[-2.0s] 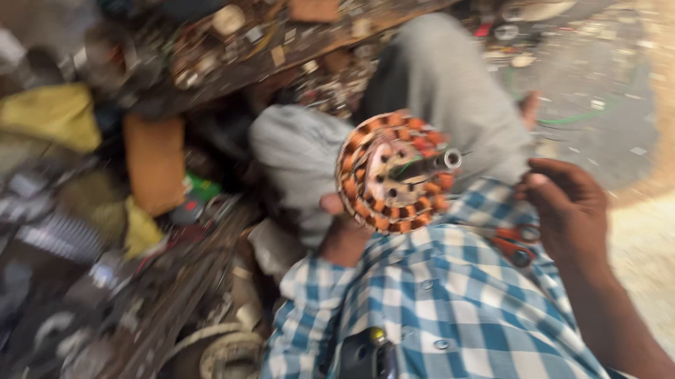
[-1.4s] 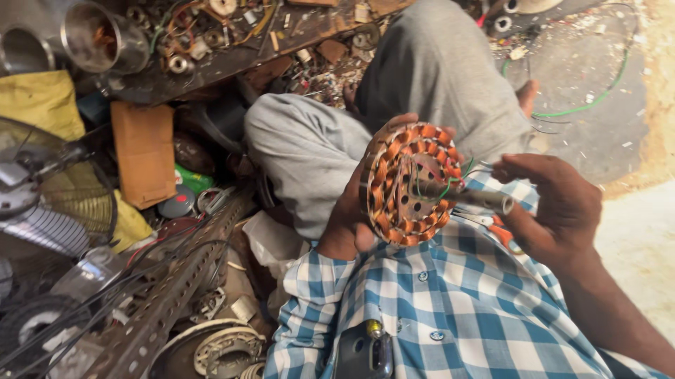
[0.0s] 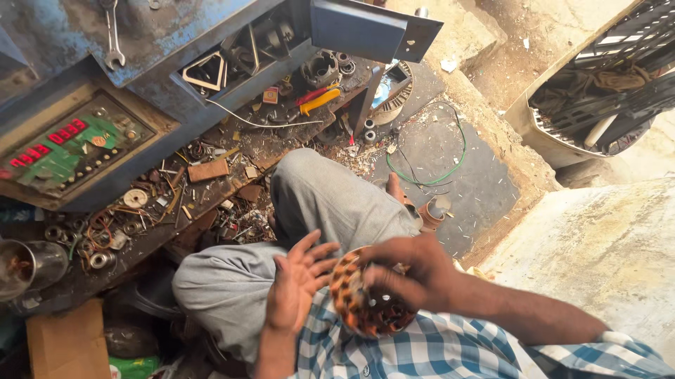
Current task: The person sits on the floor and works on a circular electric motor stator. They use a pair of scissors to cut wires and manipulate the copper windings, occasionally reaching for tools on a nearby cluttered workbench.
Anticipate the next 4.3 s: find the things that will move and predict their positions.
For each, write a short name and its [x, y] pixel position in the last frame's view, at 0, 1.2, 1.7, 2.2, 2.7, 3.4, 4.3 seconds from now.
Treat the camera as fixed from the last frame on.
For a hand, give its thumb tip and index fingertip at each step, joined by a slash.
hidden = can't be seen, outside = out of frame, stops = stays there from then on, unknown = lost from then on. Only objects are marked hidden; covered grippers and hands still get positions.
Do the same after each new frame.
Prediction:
circular motor stator with copper windings: [373, 293] [405, 205] [415, 193] [387, 243] [390, 266] [382, 262] [382, 254]
left hand: [280, 255]/[323, 232] [363, 243]/[357, 226] [398, 269]/[388, 242] [408, 344]/[415, 331] [352, 283]/[350, 267] [376, 282]/[382, 262] [397, 281]/[409, 257]
right hand: [365, 278]/[361, 261] [429, 160]/[424, 166] [437, 151]/[434, 154] [372, 194]/[374, 192] [370, 232]/[370, 232] [418, 264]/[412, 254] [425, 270]/[416, 261]

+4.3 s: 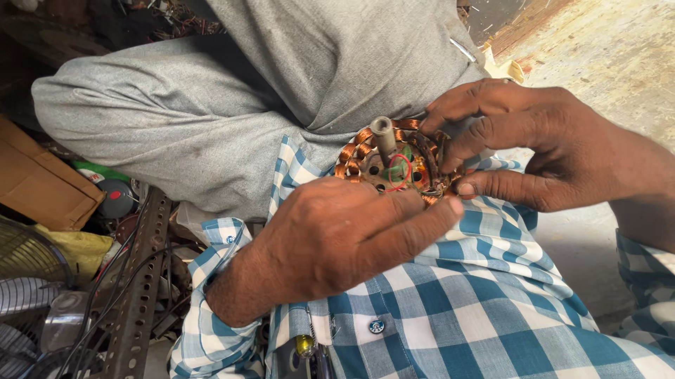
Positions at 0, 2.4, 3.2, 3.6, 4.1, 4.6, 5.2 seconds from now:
circular motor stator with copper windings: [397, 168] [381, 165] [390, 238] [332, 234] [323, 217] [292, 202] [251, 125]
left hand: [419, 236]/[453, 206] [315, 189]/[314, 172] [407, 303]/[395, 227] outside/[377, 320] [359, 359]/[331, 238] [132, 99]/[233, 119] [117, 77]/[184, 96]
right hand: [468, 195]/[456, 173] [514, 13]/outside [570, 116]/[411, 65] outside/[235, 132] [421, 11]/[252, 115] [408, 72]/[215, 120] [299, 229]/[238, 116]

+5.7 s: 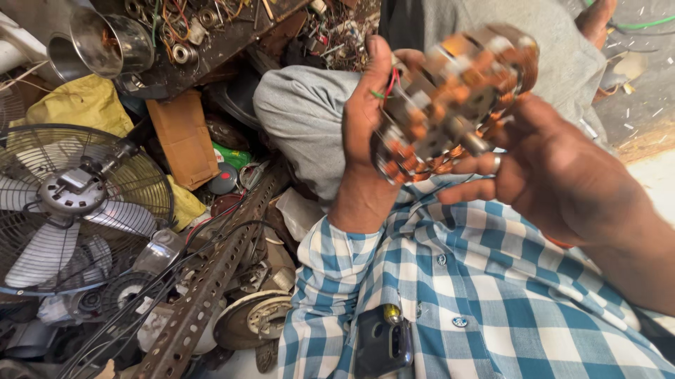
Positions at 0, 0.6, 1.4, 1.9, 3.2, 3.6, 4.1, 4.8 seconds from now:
circular motor stator with copper windings: [456, 105] [540, 129] [521, 121] [534, 123] [533, 129] [539, 126] [537, 120] [546, 126]
left hand: [377, 45]/[427, 67] [540, 206]/[531, 135] [511, 204]/[527, 180] [512, 205]/[512, 179] [488, 201]/[500, 182] [505, 202]/[509, 186] [523, 198]/[523, 170] [541, 195]/[532, 156]
right hand: [565, 137]/[469, 83] [625, 84]/[513, 58] [604, 100]/[500, 55] [616, 88]/[511, 57] [627, 99]/[504, 62] [630, 95]/[505, 64] [622, 84]/[489, 66] [604, 85]/[501, 81]

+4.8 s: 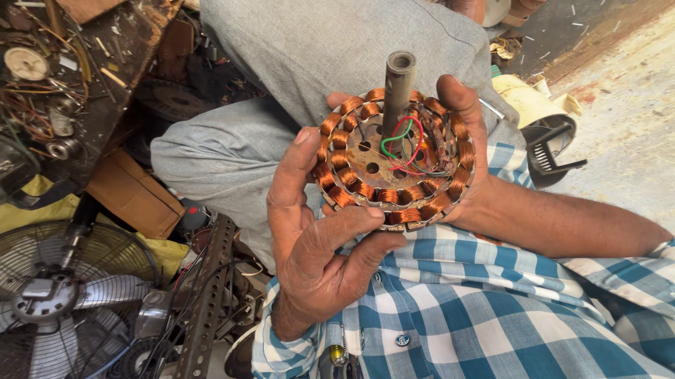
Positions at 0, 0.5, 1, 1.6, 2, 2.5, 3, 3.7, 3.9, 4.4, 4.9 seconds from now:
circular motor stator with copper windings: [394, 160] [392, 159] [364, 159] [355, 157] [354, 158] [363, 158] [368, 157] [362, 153] [361, 151] [376, 147] [355, 150]
left hand: [404, 249]/[378, 216] [394, 247]/[367, 214] [333, 234]/[313, 206] [324, 235]/[306, 209] [332, 237]/[319, 206] [318, 231]/[316, 220] [313, 233]/[307, 228] [284, 211]/[281, 211] [274, 210]/[271, 212] [303, 255]/[282, 234] [378, 213]/[371, 208]
right hand: [451, 74]/[346, 108] [452, 74]/[348, 104] [435, 77]/[341, 107] [429, 80]/[350, 103] [426, 85]/[339, 105] [418, 99]/[327, 97] [421, 105]/[325, 95] [418, 108]/[325, 84] [416, 110]/[327, 82] [432, 89]/[330, 87] [408, 115]/[320, 86]

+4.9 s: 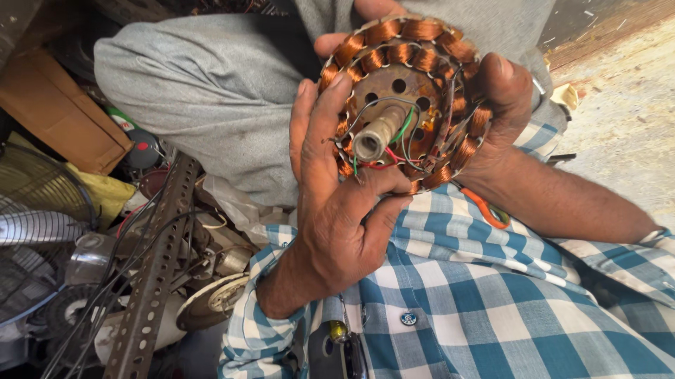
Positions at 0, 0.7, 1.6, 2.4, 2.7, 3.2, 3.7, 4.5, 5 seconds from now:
circular motor stator with copper windings: [405, 106] [412, 100] [393, 139] [439, 184] [461, 165] [451, 136] [437, 140] [437, 127] [441, 121]
left hand: [413, 190]/[406, 182] [443, 196]/[437, 168] [361, 177]/[311, 112] [396, 159]/[368, 113] [428, 159]/[393, 115] [440, 182]/[409, 125] [412, 110]/[419, 101] [435, 111]/[451, 100] [448, 154]/[444, 133]
right hand: [509, 69]/[370, 12] [518, 34]/[372, 9] [498, 48]/[349, 109] [571, 88]/[439, 108] [597, 102]/[522, 56] [493, 142]/[510, 84] [484, 152]/[501, 102] [484, 144]/[497, 92] [484, 138]/[499, 81]

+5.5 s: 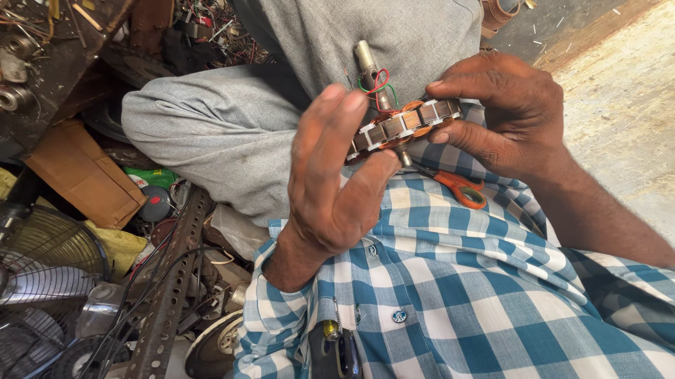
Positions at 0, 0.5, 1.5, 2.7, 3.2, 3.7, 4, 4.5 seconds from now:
circular motor stator with copper windings: [398, 128] [397, 126] [386, 152] [409, 146] [425, 140] [432, 131] stops
left hand: [398, 149]/[389, 148] [402, 147]/[395, 138] [372, 110]/[365, 97] [361, 122]/[366, 98] [425, 122]/[428, 113] [420, 110]/[418, 91] [409, 104]/[402, 91] [412, 111]/[407, 99]
right hand: [434, 138]/[439, 91] [437, 138]/[440, 91] [386, 181]/[384, 135] [438, 168]/[421, 112] [468, 156]/[447, 94] [482, 148]/[458, 95] stops

